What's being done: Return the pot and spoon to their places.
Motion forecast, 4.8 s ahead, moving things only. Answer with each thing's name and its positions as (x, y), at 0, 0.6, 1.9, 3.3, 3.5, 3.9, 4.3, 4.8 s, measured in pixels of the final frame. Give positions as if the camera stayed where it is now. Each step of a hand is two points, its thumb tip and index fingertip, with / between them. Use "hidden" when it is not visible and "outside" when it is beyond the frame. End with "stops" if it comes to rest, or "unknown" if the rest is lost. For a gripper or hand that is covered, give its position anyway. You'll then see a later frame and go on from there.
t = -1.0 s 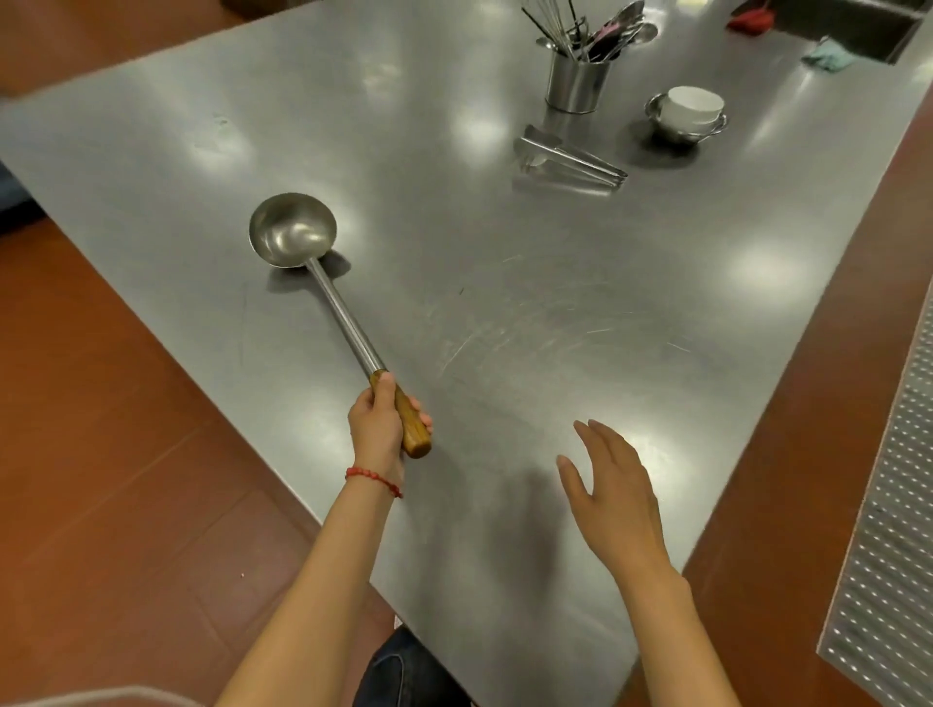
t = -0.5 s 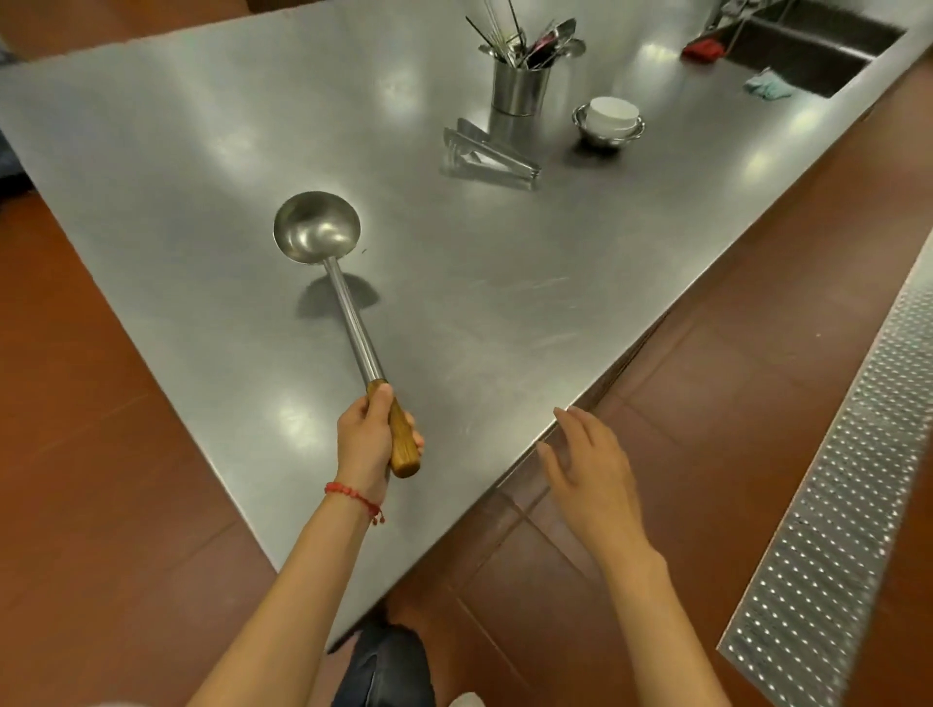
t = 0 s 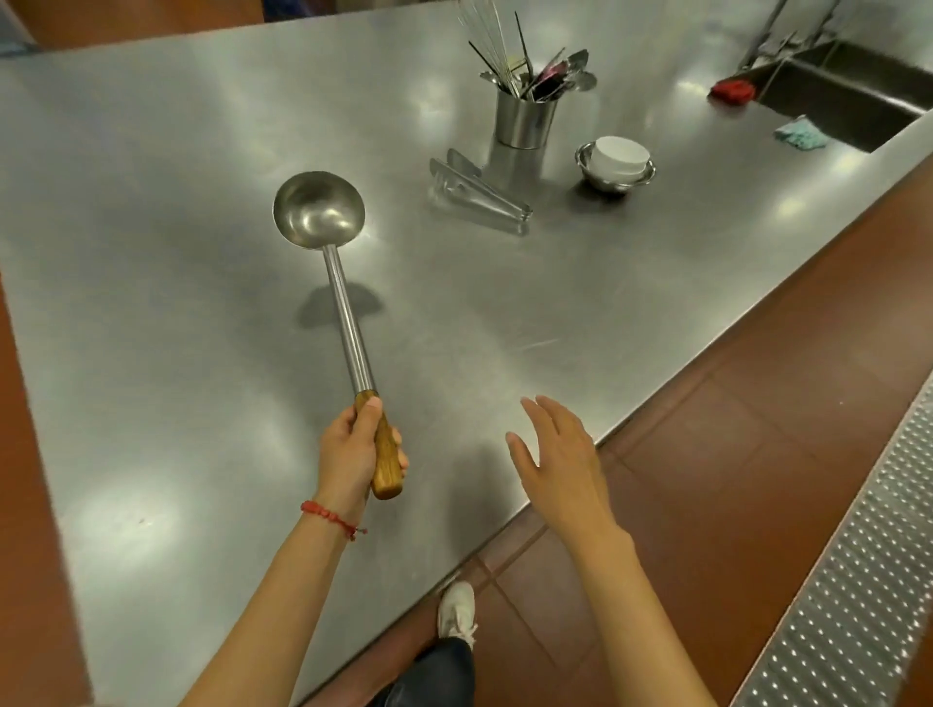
steel ladle with wooden handle: (347, 315) (437, 220) (399, 293) hidden hidden hidden hidden hidden
steel serving tongs: (481, 189) (481, 189) (458, 250) hidden hidden hidden hidden hidden
left hand: (377, 396)/(385, 418) (468, 284)/(479, 293) (466, 345)/(481, 347) unknown
right hand: (511, 433)/(523, 396) (536, 238)/(535, 222) (475, 263)/(489, 286) unknown

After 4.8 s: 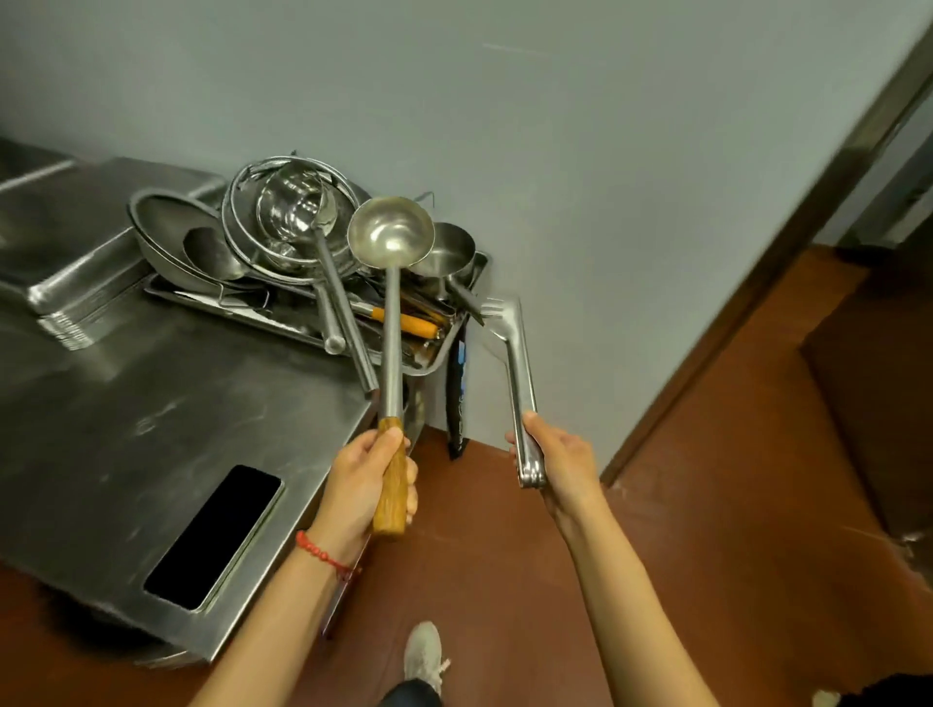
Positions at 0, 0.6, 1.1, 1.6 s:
steel ladle with wooden handle: (392, 354) (339, 248) (336, 256) (345, 259)
steel serving tongs: (520, 391) (454, 258) (443, 254) (436, 256)
left hand: (401, 428)/(411, 447) (360, 301)/(372, 313) (351, 291)/(361, 307) (366, 293)/(374, 311)
right hand: (519, 413)/(504, 431) (457, 275)/(451, 290) (445, 261)/(450, 287) (436, 263)/(440, 279)

